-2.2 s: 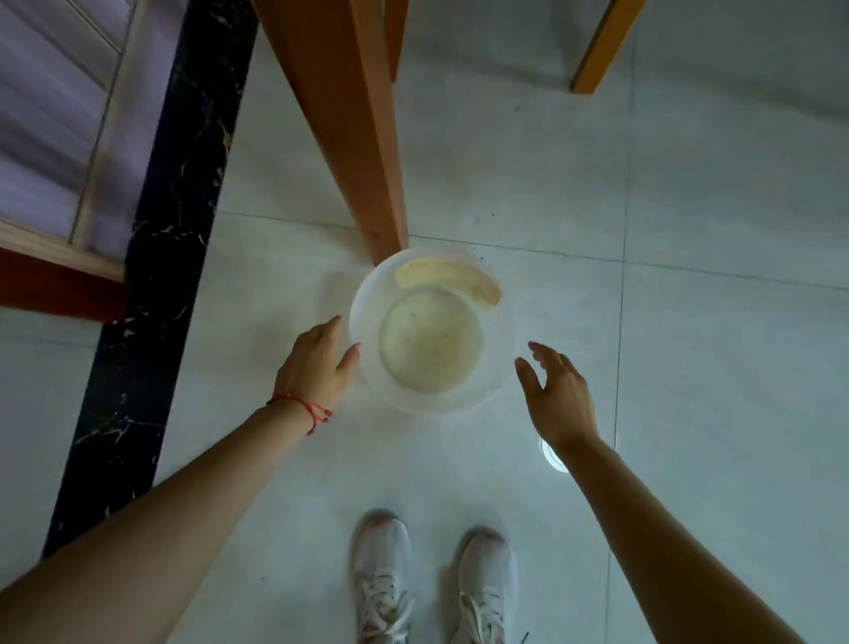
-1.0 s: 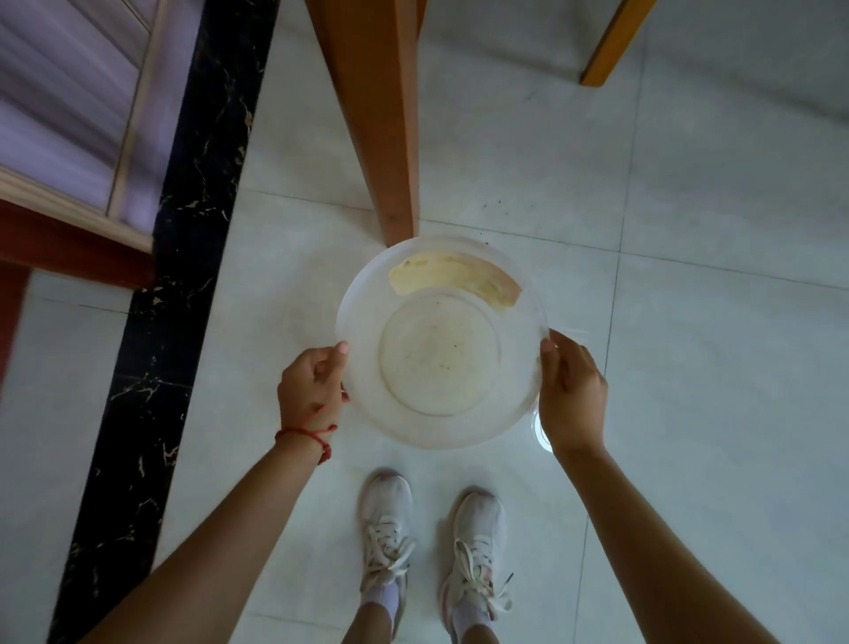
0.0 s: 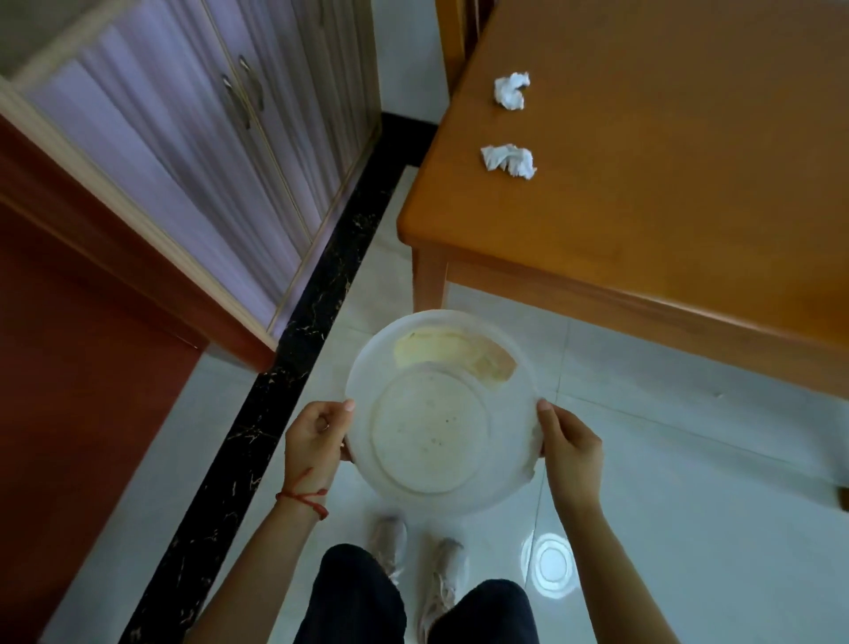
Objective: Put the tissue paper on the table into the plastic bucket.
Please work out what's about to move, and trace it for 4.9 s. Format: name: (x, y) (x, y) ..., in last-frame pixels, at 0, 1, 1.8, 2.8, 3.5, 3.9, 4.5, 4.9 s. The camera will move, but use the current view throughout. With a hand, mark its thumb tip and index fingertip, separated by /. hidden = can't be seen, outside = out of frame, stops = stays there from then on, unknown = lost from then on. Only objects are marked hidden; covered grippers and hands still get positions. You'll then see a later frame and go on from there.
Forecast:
translucent plastic bucket: (442, 412) (325, 345) (250, 174) (346, 83) (366, 95) stops
crumpled white tissue: (509, 161) (509, 161) (509, 161) (509, 161) (509, 161) (515, 195) (468, 192) (399, 194)
left hand: (352, 398)/(351, 411) (215, 326)/(216, 348) (168, 149)/(157, 165) (318, 47)/(308, 57) (338, 51)/(331, 58) (337, 51)/(329, 56) (337, 58)/(332, 70) (333, 57)/(327, 68)
right hand: (543, 403)/(528, 402) (439, 300)/(436, 327) (345, 156)/(344, 175) (406, 109)/(400, 118) (438, 116)/(435, 125) (497, 131)/(530, 143) (429, 83)/(445, 79) (388, 64)/(420, 61)

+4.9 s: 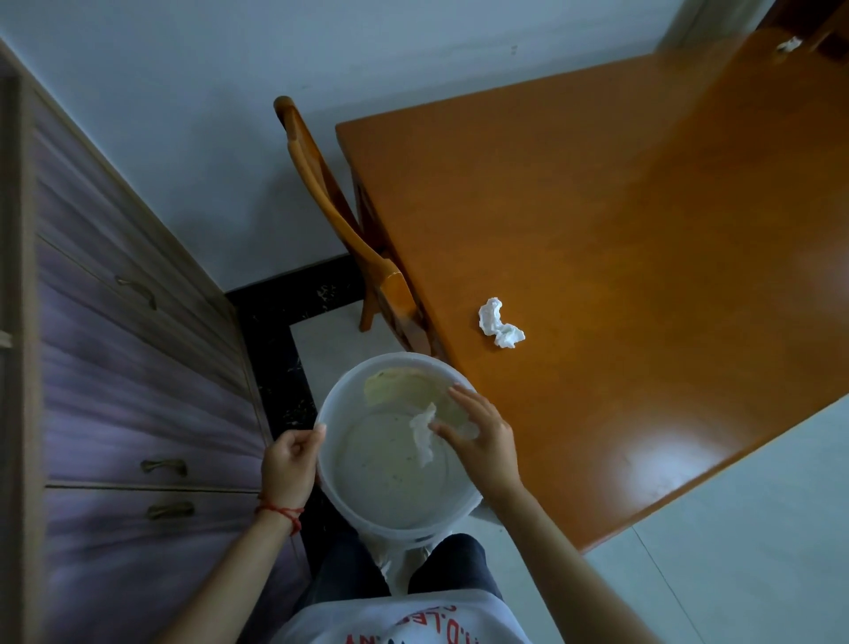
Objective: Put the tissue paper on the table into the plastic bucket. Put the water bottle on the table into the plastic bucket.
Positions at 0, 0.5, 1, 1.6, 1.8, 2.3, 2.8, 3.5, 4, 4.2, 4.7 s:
translucent plastic bucket: (402, 447) (399, 430) (402, 428) (390, 437) (383, 445) (367, 462) (391, 537) (429, 637) outside outside outside
crumpled white tissue: (500, 324) (495, 320) (492, 320) (414, 388) (407, 447) stops
left hand: (321, 424)/(321, 439) (315, 417)/(319, 432) (317, 418)/(320, 431) (312, 421)/(313, 439) (301, 431)/(305, 444) (279, 452)/(284, 467) (297, 545)/(303, 571) (326, 617)/outside outside outside outside
right hand: (432, 424)/(445, 386) (490, 313)/(506, 295) (488, 327)/(493, 316) (405, 402)/(412, 379) (402, 420)/(414, 388) (448, 426)/(444, 426) (468, 473)/(459, 476) (523, 586)/(510, 595) outside outside outside

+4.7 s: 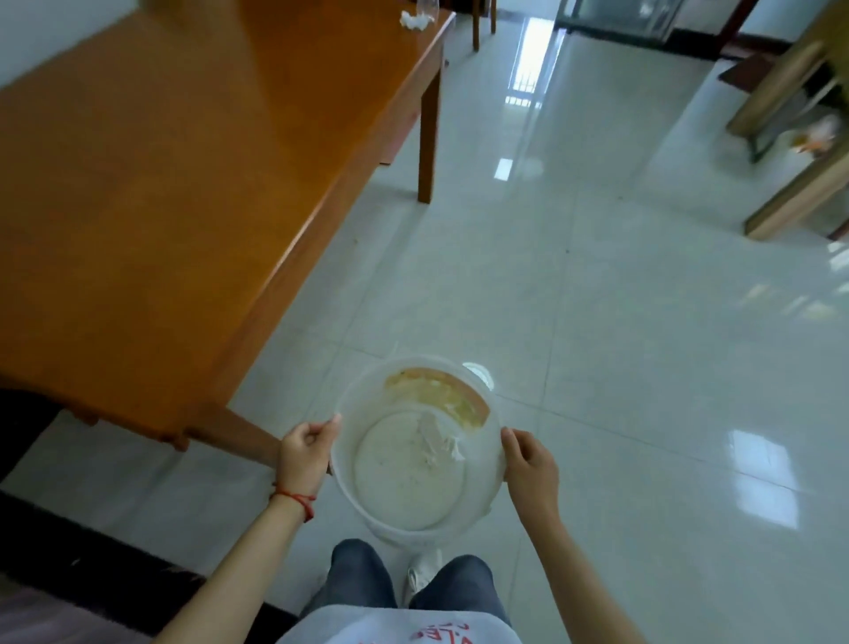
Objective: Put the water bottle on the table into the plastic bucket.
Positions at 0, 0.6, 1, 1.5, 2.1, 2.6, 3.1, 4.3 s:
translucent plastic bucket: (418, 449) (489, 319) (506, 226) (549, 143) (553, 69) (550, 33) (545, 16) (483, 37)
left hand: (339, 417)/(334, 438) (431, 284)/(428, 297) (455, 196)/(452, 206) (502, 120)/(502, 127) (515, 50)/(514, 58) (512, 18)/(513, 27) (509, 13)/(512, 27) (461, 50)/(475, 49)
right hand: (507, 430)/(494, 433) (566, 319)/(555, 323) (572, 225)/(563, 229) (607, 137)/(598, 143) (601, 63)/(594, 70) (591, 25)/(585, 30) outside/(568, 5) (488, 15)/(486, 26)

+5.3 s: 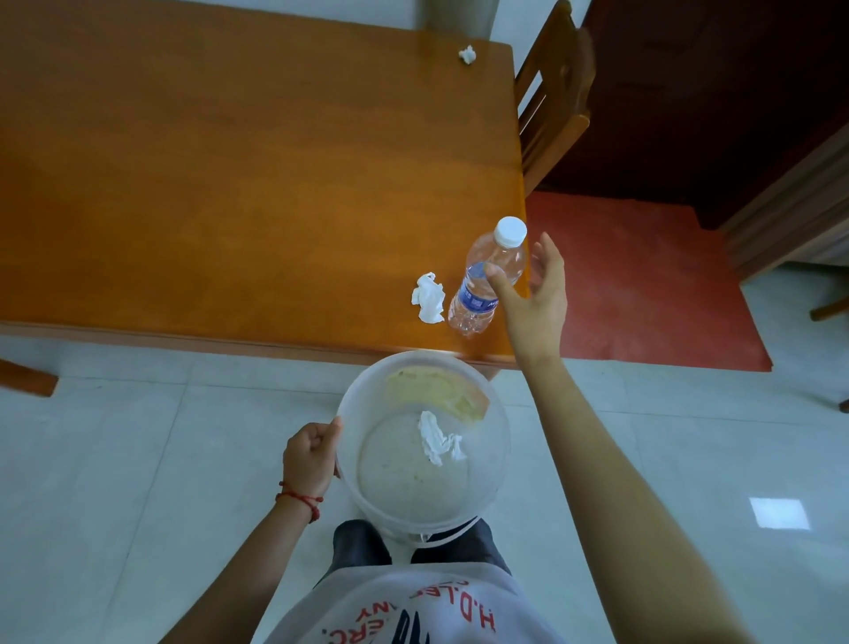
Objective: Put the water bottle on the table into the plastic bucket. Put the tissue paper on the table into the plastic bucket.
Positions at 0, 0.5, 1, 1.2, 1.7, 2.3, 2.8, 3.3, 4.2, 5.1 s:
translucent plastic bucket: (423, 441) (424, 442) (420, 444) (421, 446) (399, 443) (388, 437) (387, 442) (389, 455) (486, 573) outside
clear water bottle with blue label: (484, 281) (492, 288) (431, 437) (388, 439) stops
crumpled white tissue: (428, 297) (428, 297) (428, 297) (428, 297) (428, 297) (423, 305) (397, 349) (470, 363) stops
left hand: (335, 417)/(336, 450) (338, 420)/(340, 451) (339, 421)/(342, 443) (335, 424)/(340, 446) (309, 432)/(312, 465) (294, 432)/(298, 466) (294, 432)/(300, 464) (308, 429)/(311, 455) (432, 484)/(420, 506) outside
right hand: (487, 266)/(540, 237) (496, 269)/(535, 245) (422, 384)/(442, 368) (407, 396)/(433, 375) (427, 308)/(447, 286) (423, 305)/(422, 288) (388, 348)/(389, 334) (387, 428)/(399, 392) (584, 625)/(581, 610) outside

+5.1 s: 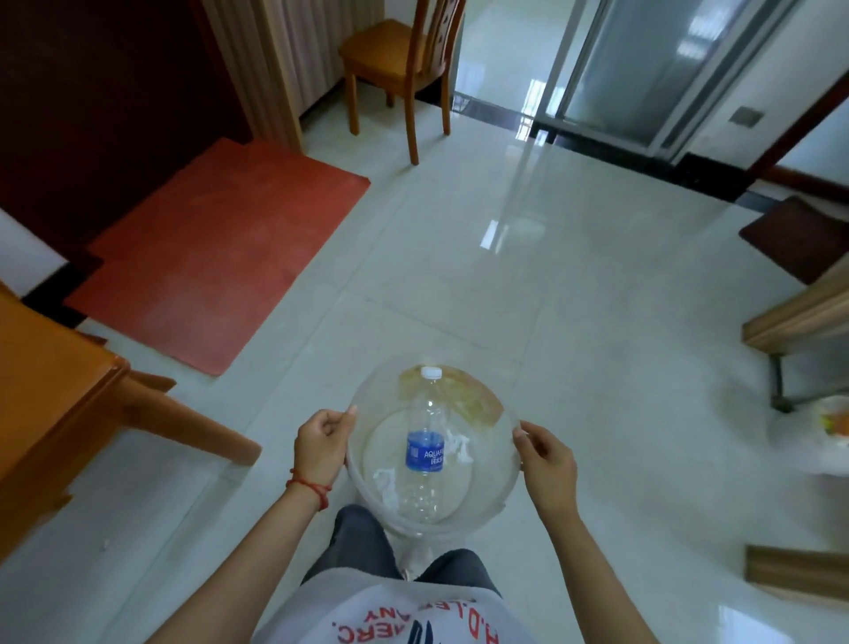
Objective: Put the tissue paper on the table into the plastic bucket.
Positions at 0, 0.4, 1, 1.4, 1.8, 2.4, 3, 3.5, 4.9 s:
translucent plastic bucket: (432, 445) (399, 342) (315, 237) (271, 193) (209, 176) (90, 122) (18, 84) outside outside
left hand: (354, 408)/(350, 429) (326, 314)/(324, 332) (242, 239)/(249, 254) (204, 216)/(216, 223) (143, 201)/(159, 210) (24, 146)/(37, 154) outside outside outside
right hand: (518, 432)/(511, 425) (472, 327)/(470, 324) (367, 200)/(366, 203) (305, 151)/(302, 157) (236, 137)/(238, 145) (125, 87)/(121, 91) (31, 49)/(28, 54) outside outside

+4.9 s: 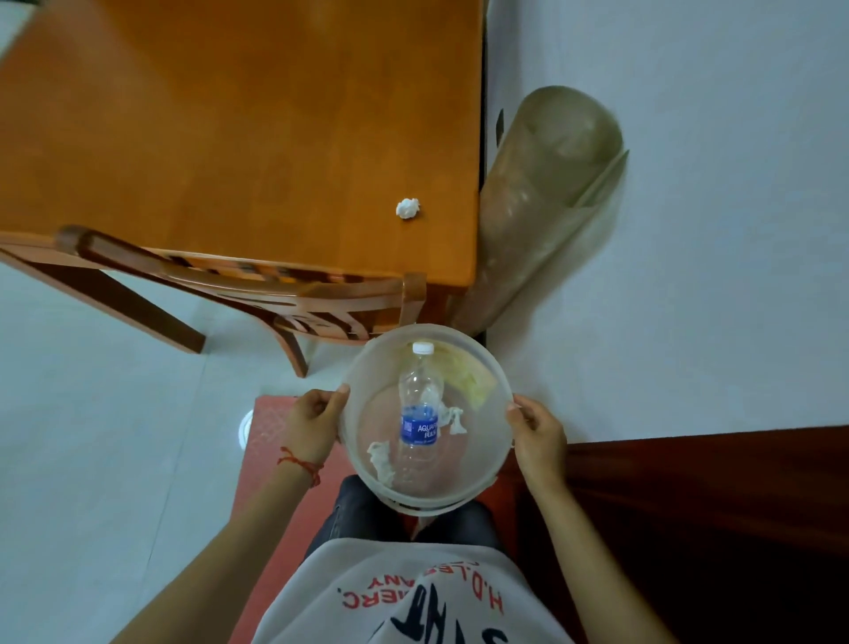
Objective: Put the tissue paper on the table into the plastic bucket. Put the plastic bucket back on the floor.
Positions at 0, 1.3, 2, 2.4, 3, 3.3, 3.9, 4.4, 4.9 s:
translucent plastic bucket: (426, 417) (412, 400) (410, 402) (409, 408) (407, 416) (381, 431) (221, 506) (24, 587) outside
small white tissue ball: (407, 208) (406, 207) (439, 253) (460, 360) (437, 447) stops
left hand: (345, 382)/(346, 404) (326, 392)/(333, 404) (325, 392)/(332, 405) (325, 397)/(333, 415) (314, 420)/(330, 436) (288, 450)/(303, 470) (115, 576)/(139, 593) outside outside
right hand: (510, 404)/(507, 396) (409, 212)/(418, 194) (431, 255)/(434, 246) (452, 367)/(454, 351) (484, 367)/(487, 345) (453, 373)/(449, 358) (278, 415)/(277, 406) (67, 469)/(59, 471) outside

